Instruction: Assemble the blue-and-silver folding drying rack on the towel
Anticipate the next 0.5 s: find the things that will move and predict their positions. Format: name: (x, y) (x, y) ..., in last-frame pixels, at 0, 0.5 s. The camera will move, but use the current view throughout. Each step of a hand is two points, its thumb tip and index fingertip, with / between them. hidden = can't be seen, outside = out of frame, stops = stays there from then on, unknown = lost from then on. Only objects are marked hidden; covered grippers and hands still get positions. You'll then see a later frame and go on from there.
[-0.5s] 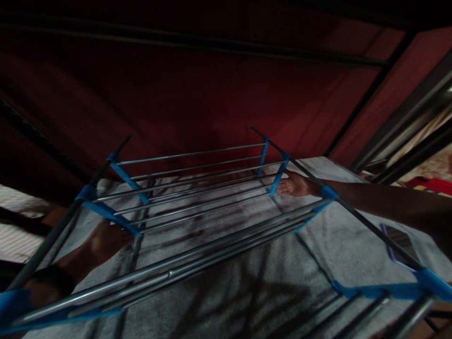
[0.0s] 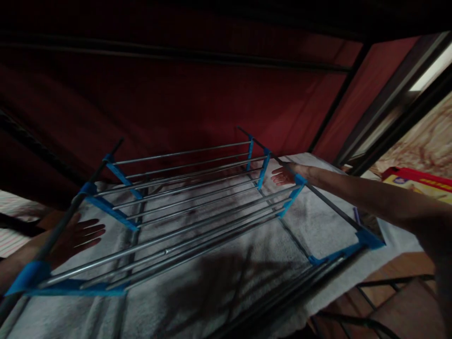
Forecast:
blue-and-silver drying rack: (215, 217) (206, 229)
left hand: (91, 217)/(95, 220) (44, 268)/(65, 255)
right hand: (279, 163)/(276, 177) (305, 177)/(298, 185)

